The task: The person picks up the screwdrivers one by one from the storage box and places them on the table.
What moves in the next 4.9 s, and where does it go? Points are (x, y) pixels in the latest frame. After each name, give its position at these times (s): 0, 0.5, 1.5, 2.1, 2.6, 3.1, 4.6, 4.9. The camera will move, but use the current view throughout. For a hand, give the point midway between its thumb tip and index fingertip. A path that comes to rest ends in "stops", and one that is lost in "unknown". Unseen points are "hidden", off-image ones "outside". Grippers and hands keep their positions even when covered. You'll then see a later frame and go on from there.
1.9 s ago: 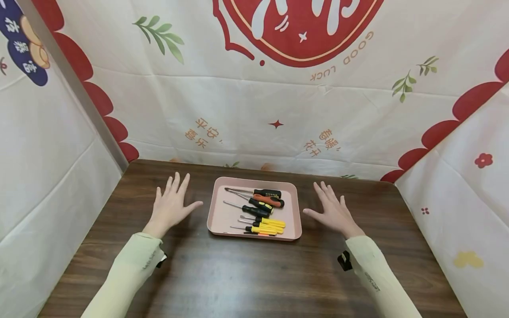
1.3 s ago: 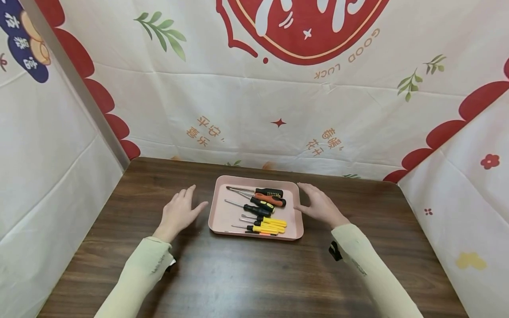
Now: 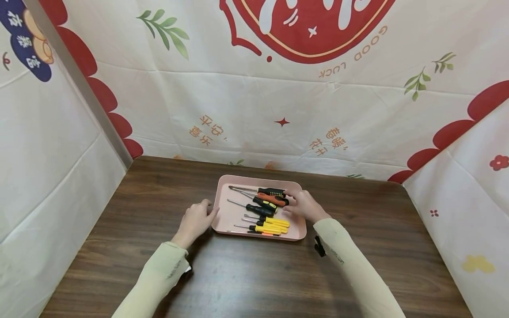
orange-handled screwdriver: (265, 197) (265, 197) (265, 197) (265, 195) (265, 194) (269, 193) (306, 184) (320, 182)
right hand: (291, 201) (290, 202) (287, 204) (290, 200) (291, 197) (294, 193) (339, 186) (355, 185)

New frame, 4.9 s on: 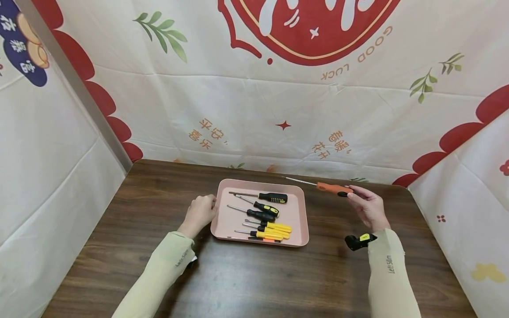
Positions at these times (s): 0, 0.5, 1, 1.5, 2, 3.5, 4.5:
orange-handled screwdriver: (323, 186) (343, 190) (350, 195) (345, 197) (338, 200) (335, 201) (334, 200)
right hand: (359, 190) (381, 193) (388, 197) (382, 200) (375, 201) (363, 202) (363, 202)

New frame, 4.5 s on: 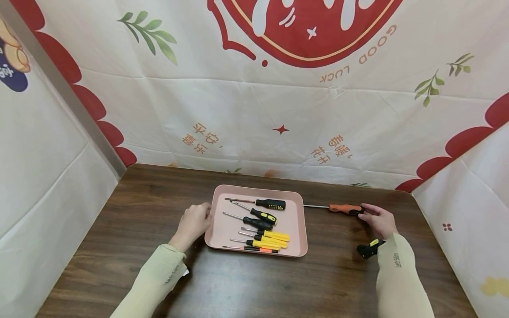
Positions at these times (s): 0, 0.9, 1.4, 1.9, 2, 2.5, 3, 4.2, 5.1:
orange-handled screwdriver: (334, 208) (326, 219) stops
right hand: (365, 208) (373, 201) (357, 184) (317, 192) (312, 193) (296, 196) (290, 201) (285, 205) (283, 204)

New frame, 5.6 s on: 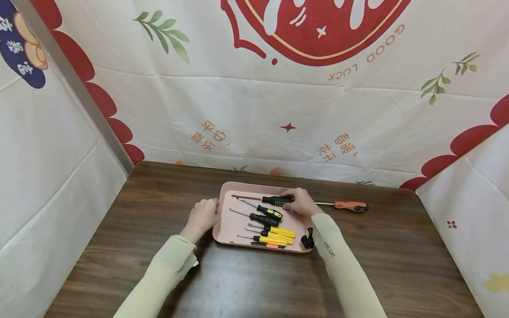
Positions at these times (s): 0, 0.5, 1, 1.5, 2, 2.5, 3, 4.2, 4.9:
long black screwdriver with yellow dots: (266, 200) (266, 199) (267, 197) (271, 197) (279, 193) (286, 191) (299, 193) (335, 199) (349, 209)
right hand: (289, 201) (289, 199) (290, 197) (296, 195) (304, 193) (312, 193) (326, 194) (365, 202) (379, 212)

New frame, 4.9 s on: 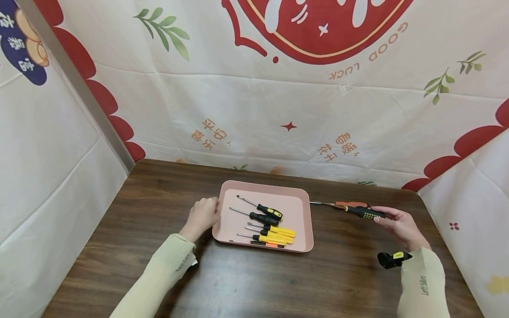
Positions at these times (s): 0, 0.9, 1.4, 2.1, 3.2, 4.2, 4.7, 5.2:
long black screwdriver with yellow dots: (350, 209) (347, 214) (343, 216) (341, 216) (340, 216) (341, 222) stops
right hand: (380, 213) (374, 219) (369, 219) (367, 221) (369, 218) (367, 195) (343, 187) (312, 192)

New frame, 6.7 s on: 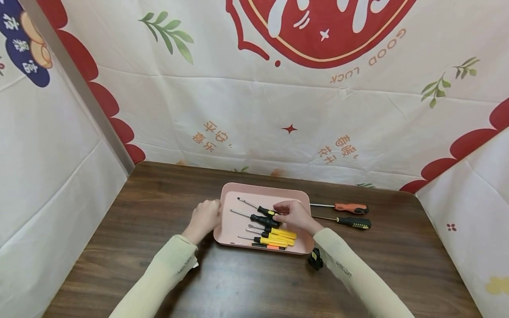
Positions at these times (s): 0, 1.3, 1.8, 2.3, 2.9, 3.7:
black and yellow flathead screwdriver: (261, 209) (261, 211) (261, 213) (261, 212) (277, 210) (315, 207)
right hand: (281, 213) (282, 217) (281, 219) (283, 214) (299, 209) (339, 211)

